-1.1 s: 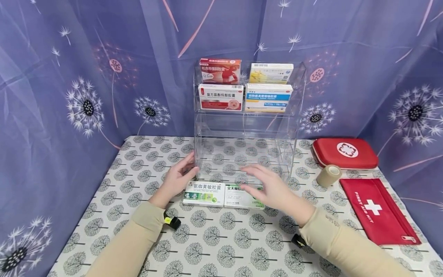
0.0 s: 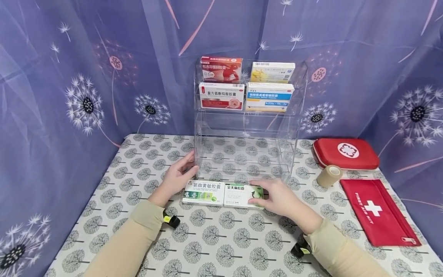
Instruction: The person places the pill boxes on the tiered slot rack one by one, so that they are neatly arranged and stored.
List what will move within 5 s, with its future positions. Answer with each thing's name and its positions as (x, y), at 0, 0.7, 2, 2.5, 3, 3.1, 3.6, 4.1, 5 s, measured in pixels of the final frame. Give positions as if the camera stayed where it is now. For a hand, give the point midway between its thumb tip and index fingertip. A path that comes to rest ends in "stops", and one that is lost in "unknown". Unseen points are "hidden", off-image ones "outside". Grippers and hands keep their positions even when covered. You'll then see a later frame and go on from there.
white pill box with dark green ring logo: (244, 195) (246, 196) (240, 138) (231, 116) (224, 119) (222, 120) (219, 124) stops
right hand: (251, 191) (254, 192) (256, 136) (244, 114) (235, 117) (233, 117) (228, 121) (228, 121) (224, 140)

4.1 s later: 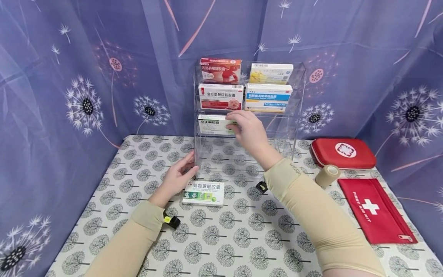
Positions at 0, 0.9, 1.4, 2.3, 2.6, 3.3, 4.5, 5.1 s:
white pill box with green picture stripe: (204, 192) (204, 192) (204, 192) (203, 193) (203, 192) (205, 194) (234, 155) (262, 120)
right hand: (228, 122) (223, 140) (215, 167) (213, 189) (215, 190) (217, 191) (251, 152) (281, 117)

